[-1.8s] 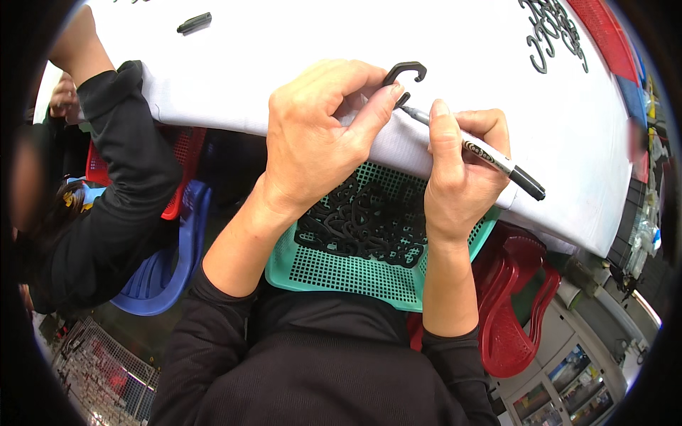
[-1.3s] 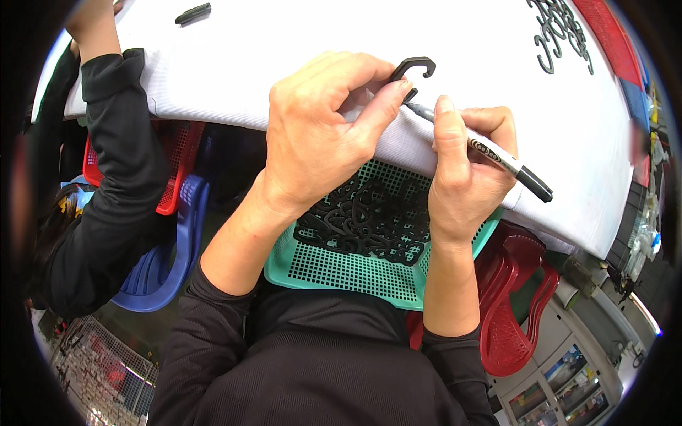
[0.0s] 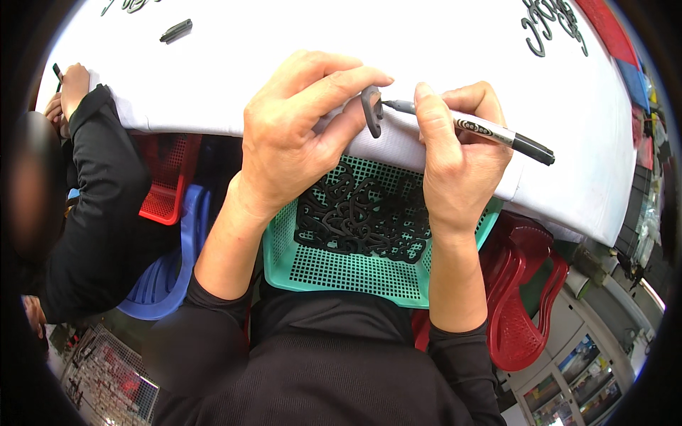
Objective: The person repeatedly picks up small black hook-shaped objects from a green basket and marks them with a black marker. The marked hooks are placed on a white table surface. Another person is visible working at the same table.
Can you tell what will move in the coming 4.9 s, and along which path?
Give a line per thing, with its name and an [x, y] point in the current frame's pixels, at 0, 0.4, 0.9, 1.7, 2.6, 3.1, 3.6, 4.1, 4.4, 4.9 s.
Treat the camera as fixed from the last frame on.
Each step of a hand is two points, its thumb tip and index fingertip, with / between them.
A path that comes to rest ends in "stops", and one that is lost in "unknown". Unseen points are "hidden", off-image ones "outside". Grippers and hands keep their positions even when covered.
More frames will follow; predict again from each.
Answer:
black marker pen: [471, 127] [481, 131] [553, 66] [495, 118] [473, 130] [471, 125] [491, 152] [472, 145] [504, 156] [488, 142]
black plastic hook: [534, 38] [534, 38] [528, 34] [411, 105] [375, 110] [375, 111] [389, 86] [392, 86] [393, 88] [404, 98]
left hand: [365, 98]/[383, 74] [361, 98]/[380, 75] [374, 201]/[411, 175] [400, 95]/[419, 65] [349, 95]/[375, 74] [350, 94]/[378, 72] [368, 92]/[370, 71] [370, 91]/[371, 73] [368, 92]/[368, 74] [368, 103]/[403, 85]
right hand: [416, 91]/[437, 114] [438, 94]/[455, 115] [527, 45]/[544, 39] [434, 94]/[434, 63] [420, 94]/[439, 125] [417, 92]/[437, 119] [455, 104]/[467, 129] [421, 105]/[440, 126] [446, 101]/[466, 92] [442, 88]/[440, 72]

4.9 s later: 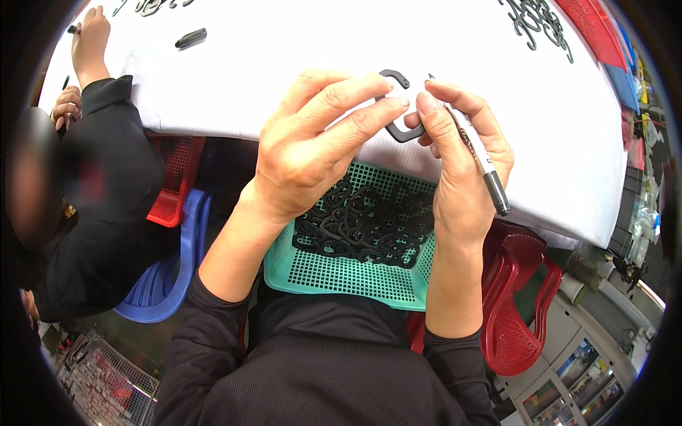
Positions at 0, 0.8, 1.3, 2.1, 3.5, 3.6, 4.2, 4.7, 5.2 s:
black marker pen: [471, 143] [460, 153] [456, 152] [461, 142] [560, 59] [563, 47] [537, 24] outside [469, 13]
black plastic hook: [396, 106] [385, 97] [385, 98] [370, 124] hidden hidden hidden hidden hidden
pile of black hooks: [537, 19] [537, 19] [537, 19] [537, 19] [537, 19] [537, 19] [524, 1] outside outside
left hand: [365, 111]/[396, 95] [368, 103]/[366, 88] [367, 105]/[367, 90] [352, 111]/[375, 91] outside outside [512, 0]/outside outside [459, 171]/[484, 142]
right hand: [429, 97]/[428, 83] [410, 111]/[422, 133] [405, 110]/[414, 132] [409, 110]/[422, 133] [553, 44]/[568, 46] [555, 29]/[568, 35] [523, 6]/[535, 3] outside [452, 3]/outside

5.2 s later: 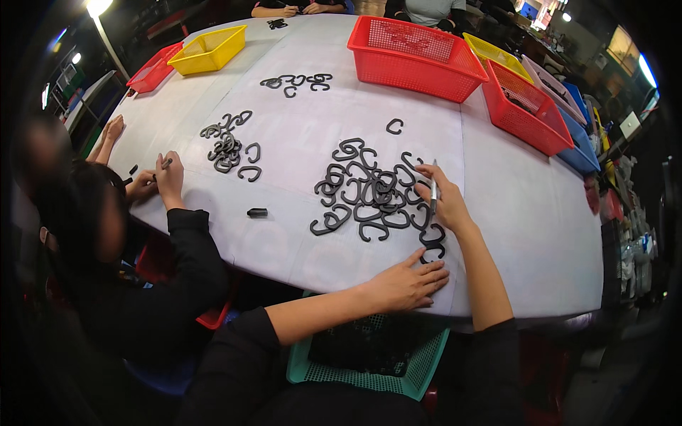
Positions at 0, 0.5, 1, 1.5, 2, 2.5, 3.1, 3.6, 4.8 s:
black marker pen: [434, 190] [445, 264] [430, 262] [434, 266] [450, 270] [458, 282] [435, 289] [432, 291] [434, 297]
black plastic hook: [432, 253] [432, 253] [420, 248] [427, 261] [428, 269] [390, 275] [387, 283] [387, 283] [396, 273]
left hand: [430, 302]/[446, 279] [357, 277]/[370, 266] [359, 269]/[368, 262] [406, 263]/[421, 244] [406, 266]/[426, 249] [379, 266]/[390, 253] [373, 275]/[385, 267] [375, 275]/[384, 269] [387, 272]/[398, 258]
right hand: [422, 186]/[426, 169] [431, 259]/[441, 241] [418, 257]/[430, 245] [418, 260]/[431, 247] [434, 257]/[448, 245] [440, 266]/[435, 258] [406, 274]/[415, 287] stops

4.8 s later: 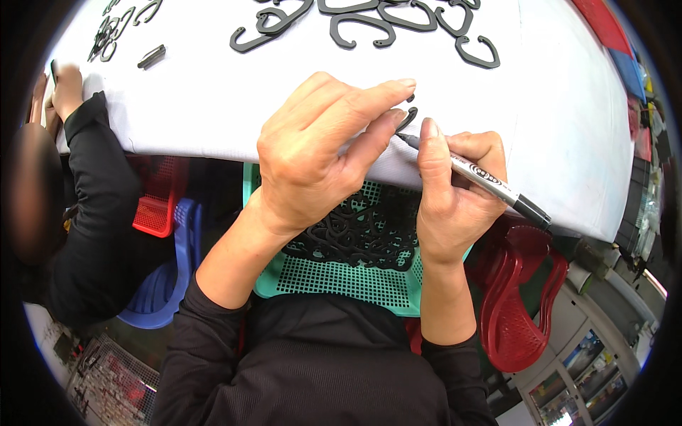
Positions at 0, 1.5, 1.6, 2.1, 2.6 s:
black marker pen: [476, 176] [523, 177] [507, 176] [473, 181] [473, 182]
left hand: [380, 112]/[405, 83] [380, 126]/[396, 105] [374, 124]/[380, 103] [375, 120]/[376, 106] [379, 119]/[377, 104]
right hand: [423, 127]/[442, 152] [516, 130]/[488, 107] [489, 128]/[478, 119] [428, 133]/[448, 156] [426, 134]/[448, 157]

